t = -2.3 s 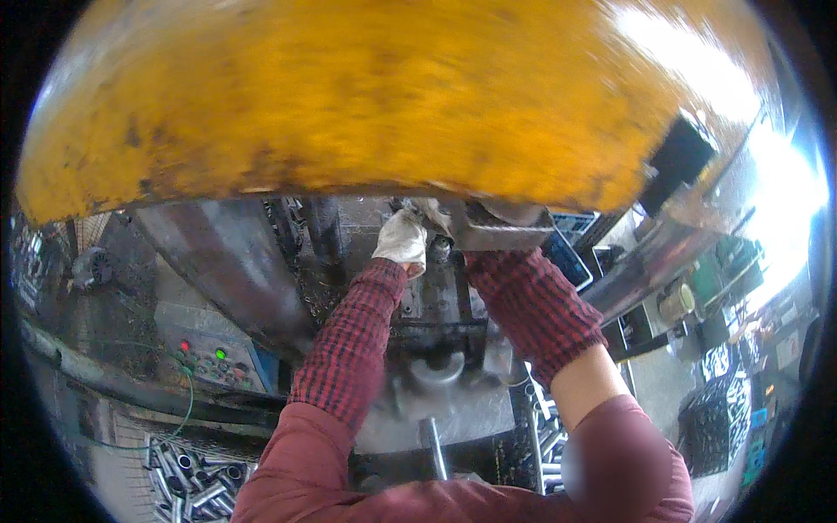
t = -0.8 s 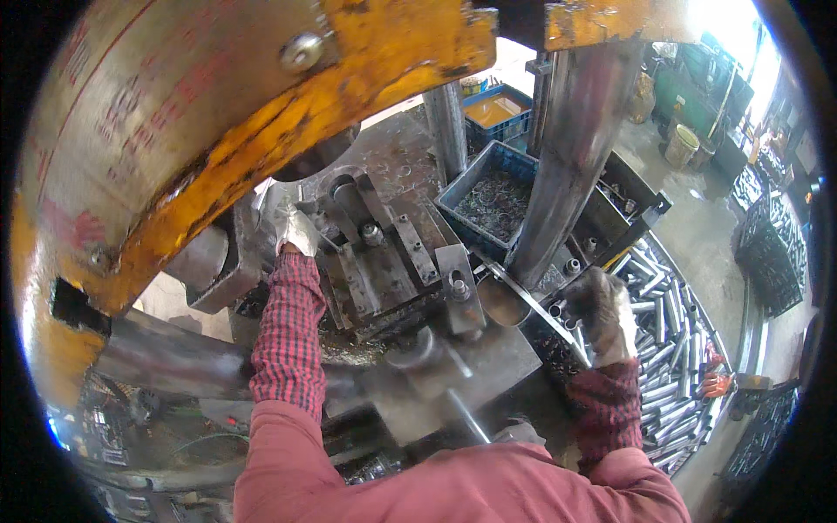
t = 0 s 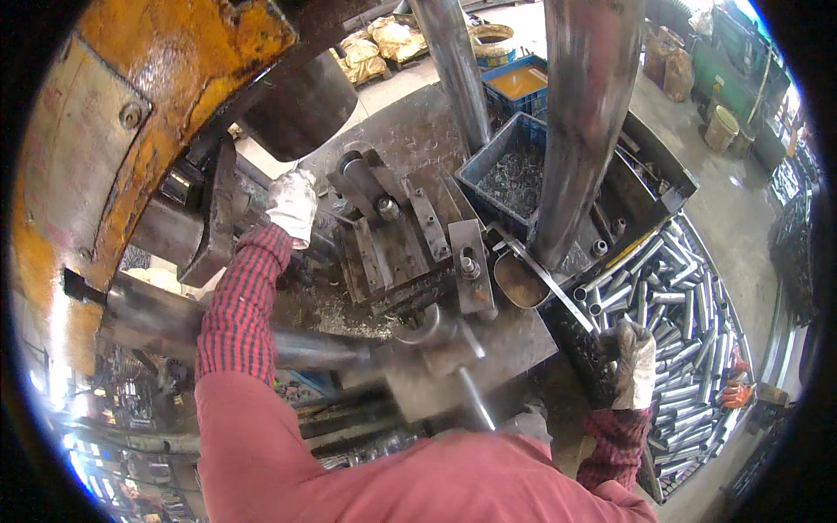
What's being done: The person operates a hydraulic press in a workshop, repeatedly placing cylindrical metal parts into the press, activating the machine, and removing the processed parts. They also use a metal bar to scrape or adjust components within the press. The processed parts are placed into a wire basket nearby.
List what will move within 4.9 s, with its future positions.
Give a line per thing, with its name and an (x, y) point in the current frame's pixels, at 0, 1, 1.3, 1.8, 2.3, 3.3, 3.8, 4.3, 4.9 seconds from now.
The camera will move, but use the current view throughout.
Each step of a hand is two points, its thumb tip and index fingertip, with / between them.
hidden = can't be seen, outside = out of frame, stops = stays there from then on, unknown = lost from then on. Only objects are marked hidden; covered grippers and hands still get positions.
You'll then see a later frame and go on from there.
L-shaped metal hex key: (316, 195) (335, 216) (336, 214) (339, 216) (344, 217) (348, 219) (343, 211) (338, 200) (337, 207)
left hand: (307, 192)/(305, 190) (300, 185)/(294, 185) (317, 180)/(318, 171) (301, 195)/(295, 197) (299, 165)/(307, 167) (319, 171)/(309, 173) (319, 161)/(322, 163) (317, 168)/(316, 172) (328, 174)/(330, 171)
right hand: (620, 323)/(606, 340) (616, 341)/(603, 357) (609, 342)/(596, 357) (602, 344)/(589, 361) (618, 352)/(603, 369) (596, 347)/(586, 362) (615, 360)/(601, 376) (610, 353)/(597, 367) (607, 361)/(595, 374)

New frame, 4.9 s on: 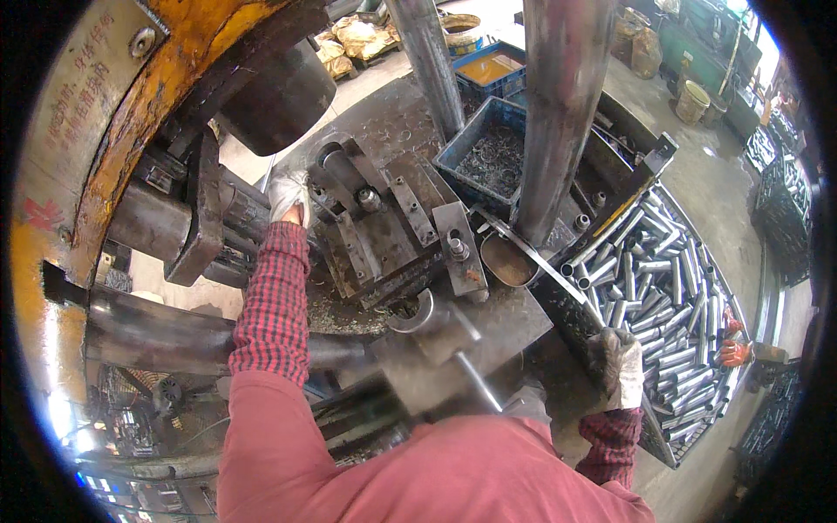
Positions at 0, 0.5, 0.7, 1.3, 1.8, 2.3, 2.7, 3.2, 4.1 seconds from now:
L-shaped metal hex key: (316, 204) (313, 206) (310, 204) (305, 201) (362, 258) (370, 199) (368, 197) (366, 214) (322, 230)
left hand: (306, 171)/(306, 167) (292, 184)/(288, 185) (292, 185)/(288, 181) (296, 193)/(297, 205) (381, 276)/(380, 267) (336, 430)/(341, 424) (335, 438)/(336, 433) stops
right hand: (606, 328)/(595, 343) (606, 326)/(596, 340) (608, 328)/(597, 340) (587, 323)/(579, 330) (400, 268)/(397, 258) (391, 207)/(394, 204) (384, 190)/(395, 188) (389, 228)/(383, 225) (325, 219)/(326, 229)

